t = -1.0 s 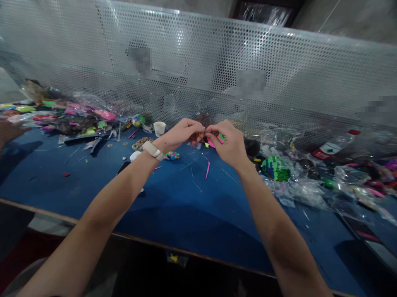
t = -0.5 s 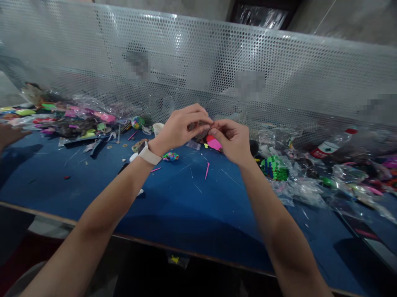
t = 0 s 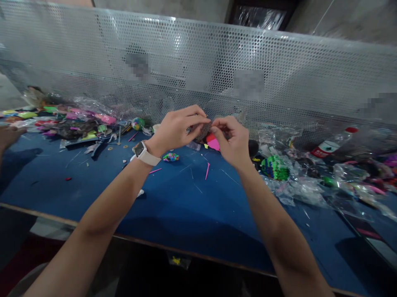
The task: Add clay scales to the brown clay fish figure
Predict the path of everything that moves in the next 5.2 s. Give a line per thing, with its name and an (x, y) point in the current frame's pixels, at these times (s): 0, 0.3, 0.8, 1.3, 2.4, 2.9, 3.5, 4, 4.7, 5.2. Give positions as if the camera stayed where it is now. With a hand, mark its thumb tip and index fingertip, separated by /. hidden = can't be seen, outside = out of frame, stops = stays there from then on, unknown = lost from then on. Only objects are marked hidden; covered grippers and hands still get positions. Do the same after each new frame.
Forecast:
thin clear plastic strip: hidden hidden hidden hidden (199, 194) (207, 192) (215, 173) (224, 172) (216, 195) (219, 199)
left hand: (207, 127)/(209, 126) (210, 126)/(204, 131) (208, 125)/(205, 132) (205, 124)/(203, 128) (218, 172)/(208, 173) (221, 171)/(211, 176) (217, 169)/(214, 172) (218, 171)/(216, 172) (210, 171)/(216, 170) (208, 174)/(215, 171)
right hand: (211, 127)/(210, 131) (209, 129)/(208, 132) (210, 128)/(207, 132) (208, 133)/(207, 129) (202, 177)/(206, 179) (208, 178)/(211, 182) (209, 176)/(215, 178) (219, 177)/(218, 179) (206, 182)/(210, 183) (211, 180)/(209, 176)

